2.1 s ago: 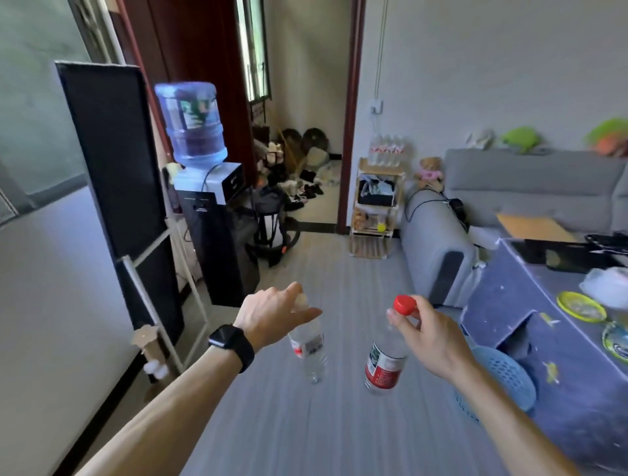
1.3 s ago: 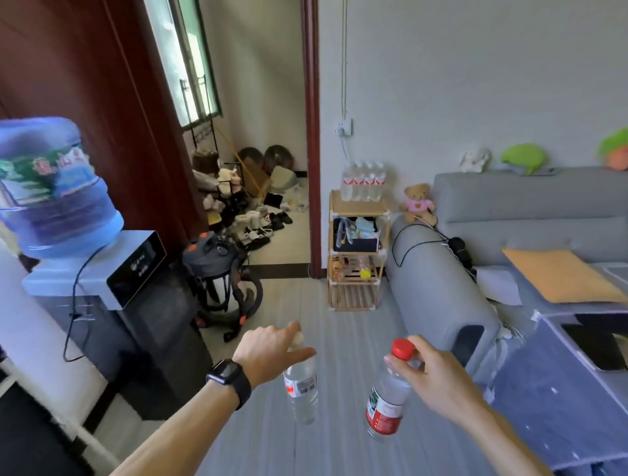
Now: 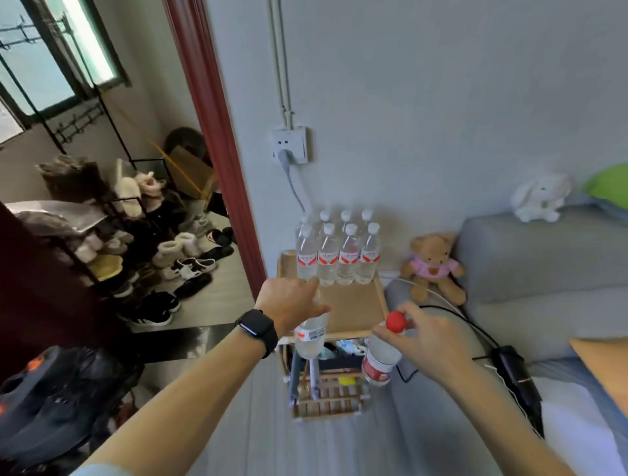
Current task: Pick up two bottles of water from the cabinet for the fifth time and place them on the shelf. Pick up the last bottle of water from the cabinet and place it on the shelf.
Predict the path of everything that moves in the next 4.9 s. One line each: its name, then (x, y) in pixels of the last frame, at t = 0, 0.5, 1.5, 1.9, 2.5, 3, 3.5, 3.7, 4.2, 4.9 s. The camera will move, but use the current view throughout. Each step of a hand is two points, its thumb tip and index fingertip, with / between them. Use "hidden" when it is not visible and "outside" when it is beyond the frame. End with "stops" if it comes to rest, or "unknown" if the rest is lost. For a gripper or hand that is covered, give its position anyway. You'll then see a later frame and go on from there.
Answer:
white-capped water bottle: (310, 334) (350, 272) (353, 265) (355, 261) (353, 262) (351, 262) (352, 262) (352, 265) (352, 265) hidden
red-capped water bottle: (384, 353) (374, 248) (384, 244) (382, 240) (379, 247) (378, 247) (379, 249) (378, 253) (375, 260) hidden
left hand: (328, 301)/(304, 287) (354, 257)/(356, 247) (357, 265)/(353, 247) (361, 260)/(353, 242) (357, 263)/(349, 243) (356, 263)/(345, 242) (357, 265)/(344, 245) (351, 273)/(335, 252) (295, 360)/(283, 359) unknown
right hand: (375, 327)/(400, 326) (373, 253)/(391, 259) (374, 252)/(382, 256) (372, 247)/(377, 248) (371, 270)/(378, 260) (369, 269)/(374, 256) (372, 274)/(375, 260) (377, 279)/(379, 268) (322, 312)/(314, 315) unknown

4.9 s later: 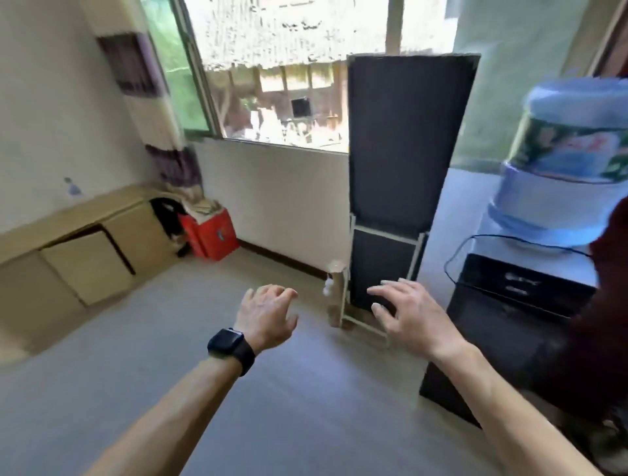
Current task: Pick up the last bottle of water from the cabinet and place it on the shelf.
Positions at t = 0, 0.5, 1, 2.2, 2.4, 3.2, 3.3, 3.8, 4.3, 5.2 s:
blue-capped water bottle: (74, 189) (74, 189) (74, 189) (74, 189) (74, 189) (74, 189) (74, 189) (66, 193) (69, 196) (97, 188)
left hand: (300, 310)/(298, 290) (141, 230)/(135, 218) (87, 213)/(80, 206) (23, 193)/(20, 192) (16, 197)/(13, 196) (34, 203)/(33, 204) (40, 205)/(37, 205) (67, 214)/(58, 216) (67, 217)/(57, 215) (101, 185)/(111, 186)
right hand: (375, 306)/(368, 289) (210, 211)/(204, 201) (147, 182)/(141, 178) (68, 169)/(63, 168) (59, 173)/(57, 173) (56, 181)/(63, 177) (52, 181)/(63, 176) (56, 188)/(62, 186) (58, 189)/(65, 189) (84, 170)/(93, 176)

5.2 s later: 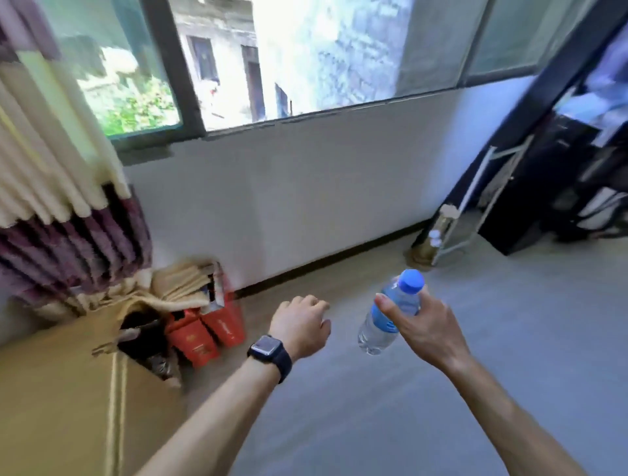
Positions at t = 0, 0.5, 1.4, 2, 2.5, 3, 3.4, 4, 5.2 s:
blue-capped water bottle: (389, 314) outside outside outside outside outside outside outside outside
left hand: (328, 316)/(329, 302) (569, 271)/(567, 266) outside outside outside outside outside outside outside
right hand: (378, 295)/(394, 291) outside outside outside outside outside outside outside outside

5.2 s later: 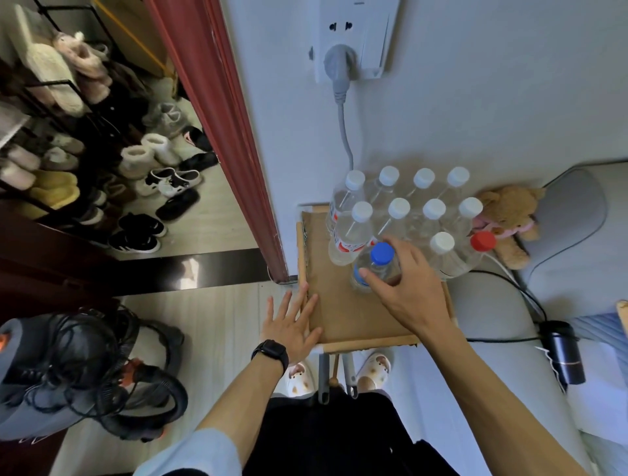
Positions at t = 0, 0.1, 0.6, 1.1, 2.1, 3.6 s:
blue-capped water bottle: (373, 269) (375, 268) (383, 266) (387, 265) (389, 270) (407, 280)
left hand: (321, 324)/(314, 291) (321, 324)/(314, 291) (320, 325)/(313, 292) (321, 326)/(314, 293) (319, 326)/(313, 293) (444, 222)/(419, 185)
right hand: (363, 272)/(382, 241) (366, 267)/(380, 249) (383, 262)/(396, 253) (384, 266)/(403, 236) (389, 271)/(404, 232) (465, 227)/(451, 198)

